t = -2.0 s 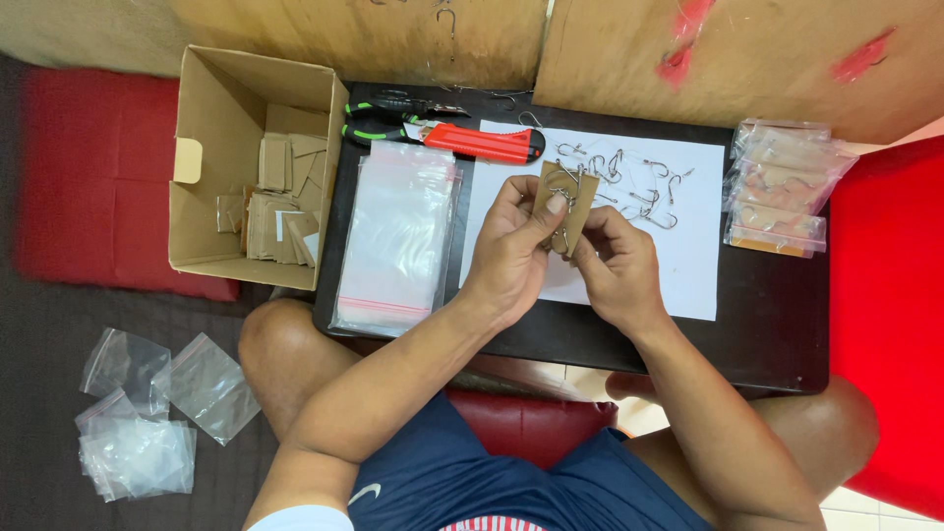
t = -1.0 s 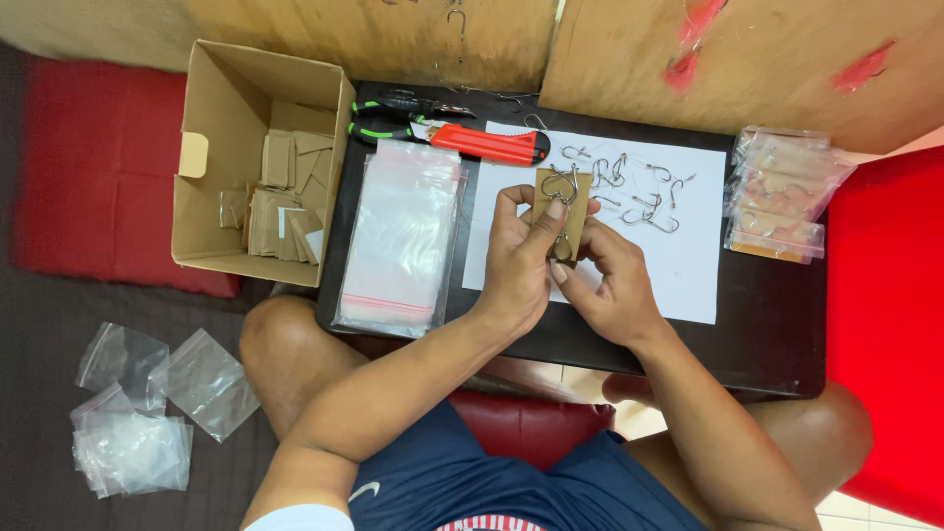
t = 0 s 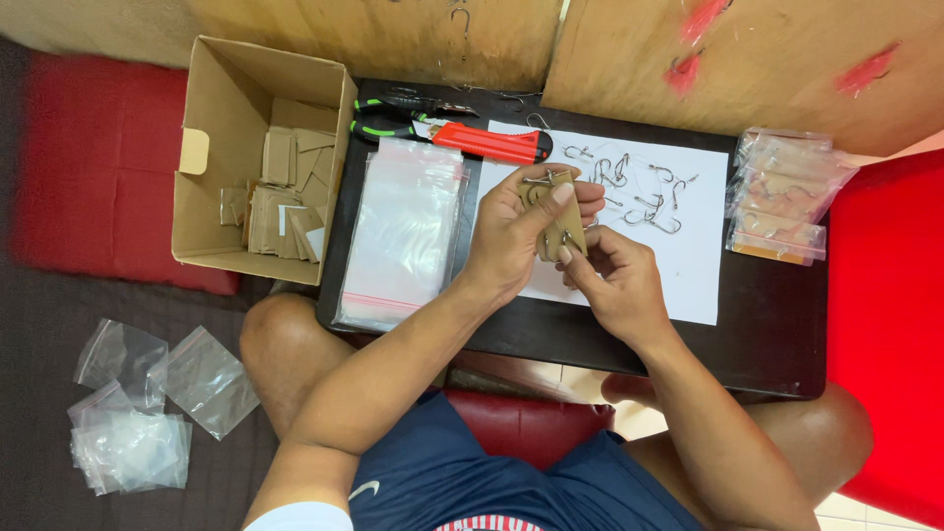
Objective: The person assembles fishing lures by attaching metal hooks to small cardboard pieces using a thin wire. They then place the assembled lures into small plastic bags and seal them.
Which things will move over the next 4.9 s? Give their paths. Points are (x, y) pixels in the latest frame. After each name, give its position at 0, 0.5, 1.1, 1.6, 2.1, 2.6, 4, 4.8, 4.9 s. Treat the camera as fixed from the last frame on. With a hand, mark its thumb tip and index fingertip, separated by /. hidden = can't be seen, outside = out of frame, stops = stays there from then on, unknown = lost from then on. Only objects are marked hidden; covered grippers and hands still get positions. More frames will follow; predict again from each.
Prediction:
cardboard card with fish hooks: (558, 217) (553, 210) (588, 215) (613, 212) (601, 216) (600, 212) (602, 215) (696, 240) (715, 266)
left hand: (570, 189)/(574, 171) (555, 176)/(566, 156) (562, 200)/(568, 190) (575, 208)/(578, 197) (579, 219)/(578, 203) (574, 211)/(574, 199) (587, 219)/(589, 204) (623, 272)/(629, 249) (638, 296)/(655, 272)
right hand: (563, 250)/(564, 259) (560, 247)/(560, 250) (601, 239)/(604, 241) (632, 219)/(626, 224) (621, 224)/(618, 219) (609, 227)/(617, 211) (633, 206)/(630, 199) (710, 210)/(703, 205) (709, 227)/(699, 226)

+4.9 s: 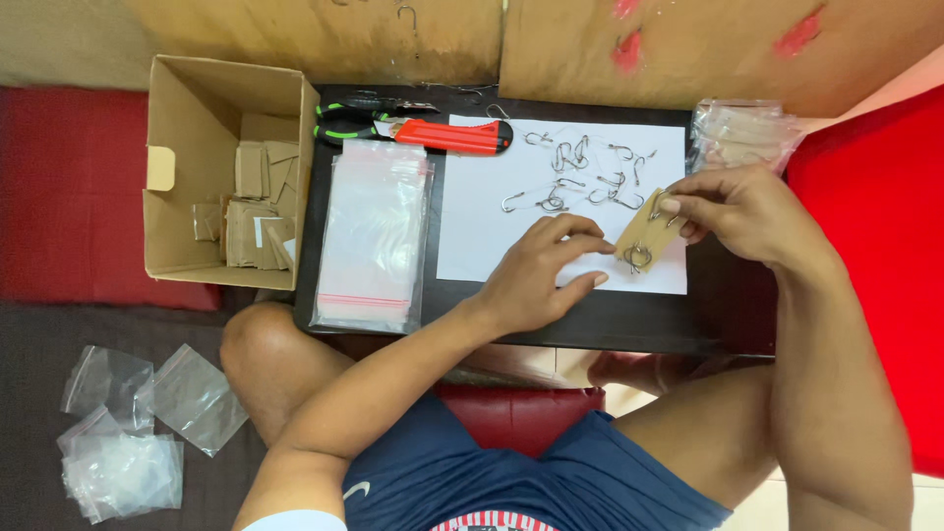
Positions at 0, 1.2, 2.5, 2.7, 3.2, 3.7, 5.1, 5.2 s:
left hand: (600, 275)/(614, 249) (665, 349)/(679, 271) (420, 218)/(388, 175) (428, 212)/(407, 175) (403, 199)/(397, 200) (406, 207)/(394, 190) (383, 185)/(375, 115) (380, 185)/(373, 113)
right hand: (665, 204)/(657, 205) (658, 218)/(654, 202) (487, 156)/(484, 149) (423, 158)/(420, 148) (401, 166)/(405, 157) (400, 156)/(397, 156) (394, 162)/(392, 154) (391, 154)/(388, 144)

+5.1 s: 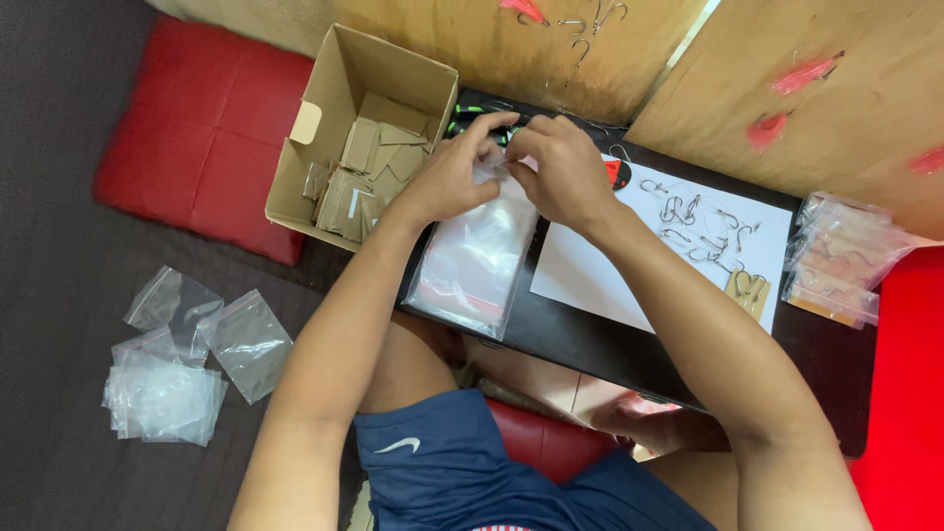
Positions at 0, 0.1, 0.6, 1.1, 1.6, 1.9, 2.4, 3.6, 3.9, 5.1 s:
clear zip bag with red seal: (475, 246) (476, 245) (551, 97) (691, 90) (721, 201) (719, 249) (710, 225) (724, 270) (710, 271) (760, 313)
left hand: (499, 187)/(515, 121) (497, 187)/(515, 120) (503, 186)/(512, 116) (597, 149)/(611, 148) (694, 175)/(690, 171) (702, 246)/(711, 231) (664, 209)/(656, 215) (747, 303)/(716, 297) (713, 277)/(705, 296) (705, 285)/(707, 227)
right hand: (512, 169)/(514, 161) (514, 160)/(518, 151) (586, 57)/(599, 61) (780, 64)/(785, 77) (802, 240)/(789, 205) (727, 259)/(725, 249) (752, 245)/(752, 242) (706, 269)/(712, 285) (712, 260)/(701, 276) (787, 287)/(765, 303)

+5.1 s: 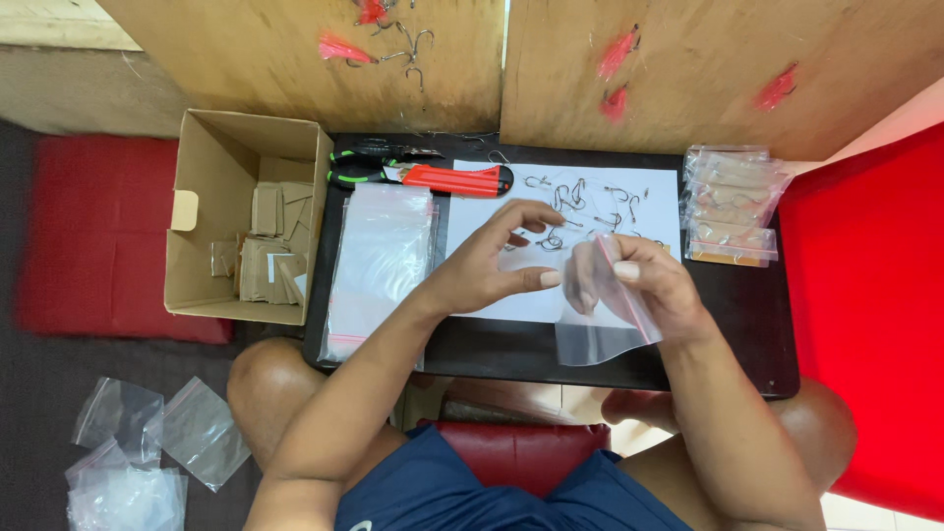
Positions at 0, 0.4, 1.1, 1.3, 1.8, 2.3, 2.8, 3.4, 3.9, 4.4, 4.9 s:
clear zip bag with red seal: (602, 299) (567, 253) (568, 229) (566, 224) (559, 190) (578, 200) (560, 246) (554, 251) (574, 260) (563, 248) (560, 257)
left hand: (559, 280)/(558, 221) (527, 224)/(527, 221) (526, 210)/(521, 242) (527, 210)/(531, 233) (529, 227)/(526, 200) (530, 234)/(532, 235) (533, 229)/(534, 227) (518, 219)/(523, 208) (459, 202)/(536, 206) (513, 220)/(523, 205) (521, 218)/(527, 217)
right hand: (617, 269)/(610, 286) (612, 233)/(592, 212) (603, 208)/(601, 221) (601, 206)/(598, 227) (582, 228)/(580, 231) (580, 233)/(581, 217) (576, 236)/(577, 232) (583, 239)/(583, 227) (589, 233)/(573, 243) (648, 233)/(631, 170) (595, 227)/(605, 213)

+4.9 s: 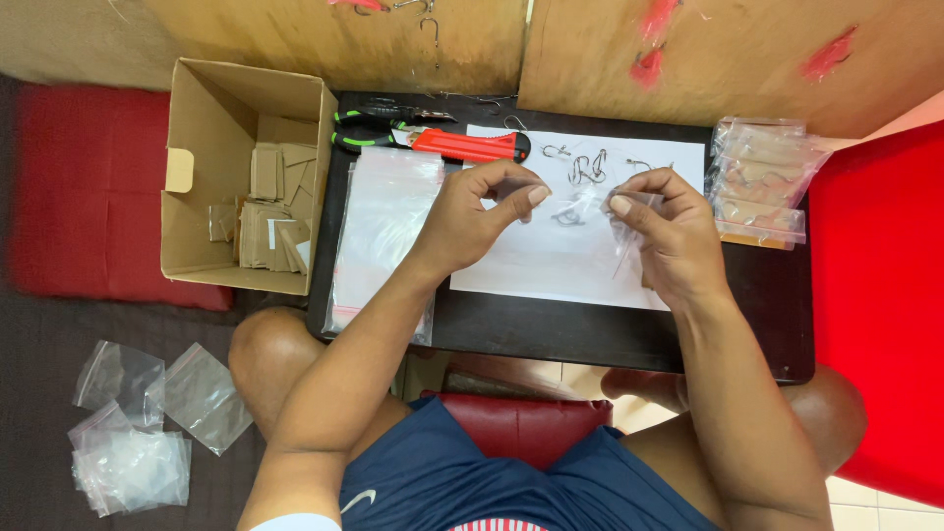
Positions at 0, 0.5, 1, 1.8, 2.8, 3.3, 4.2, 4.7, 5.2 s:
clear zip bag with red seal: (580, 233) (579, 227) (601, 172) (585, 160) (542, 217) (548, 209) (565, 250) (571, 250) (567, 242)
left hand: (542, 190)/(548, 189) (538, 182)/(541, 200) (546, 203)/(540, 180) (523, 182)/(528, 188) (572, 237)/(577, 234) (583, 243)/(582, 230) (578, 255)/(577, 270) (574, 240)/(573, 255) (579, 256)/(575, 266)
right hand: (617, 202)/(629, 188) (618, 194)/(617, 191) (612, 202)/(610, 200) (647, 185)/(646, 187) (562, 250)/(582, 251) (579, 238)/(580, 250) (573, 264)/(584, 278) (576, 245)/(586, 267) (566, 268)/(593, 280)

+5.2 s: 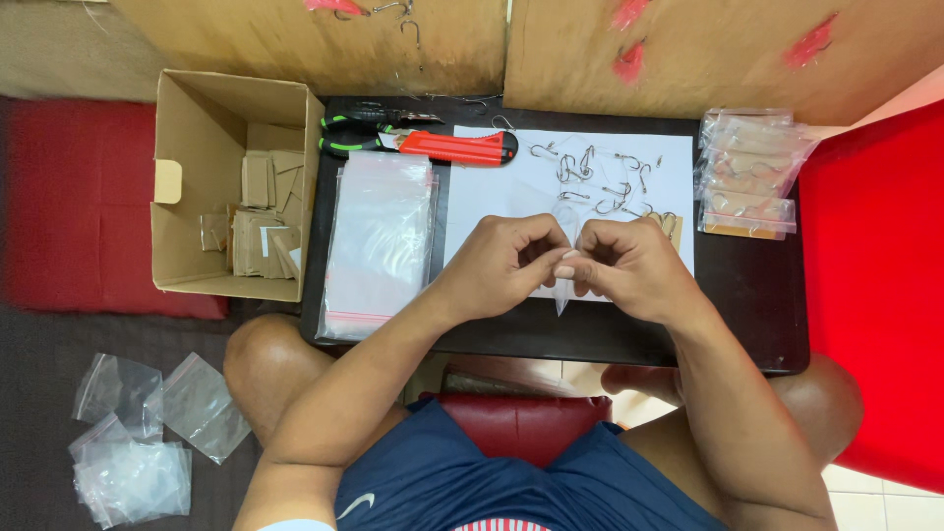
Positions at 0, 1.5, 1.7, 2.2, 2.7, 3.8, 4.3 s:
cardboard card with fish hooks: (668, 233) (668, 233) (668, 233) (668, 233) (668, 233) (655, 248) (653, 244)
clear zip bag with red seal: (555, 239) (563, 225) (567, 207) (577, 188) (576, 255) (544, 220) (543, 218)
left hand: (567, 253)/(563, 263) (532, 234)/(523, 244) (543, 236)/(535, 255) (545, 233)/(532, 250) (595, 271)/(593, 204) (574, 246)/(539, 160) (569, 240)/(535, 160)
right hand: (555, 265)/(582, 276) (583, 240)/(596, 217) (562, 245)/(593, 207) (616, 226)/(616, 209) (584, 249)/(587, 248) (649, 250)/(700, 267) (656, 249)/(679, 247)

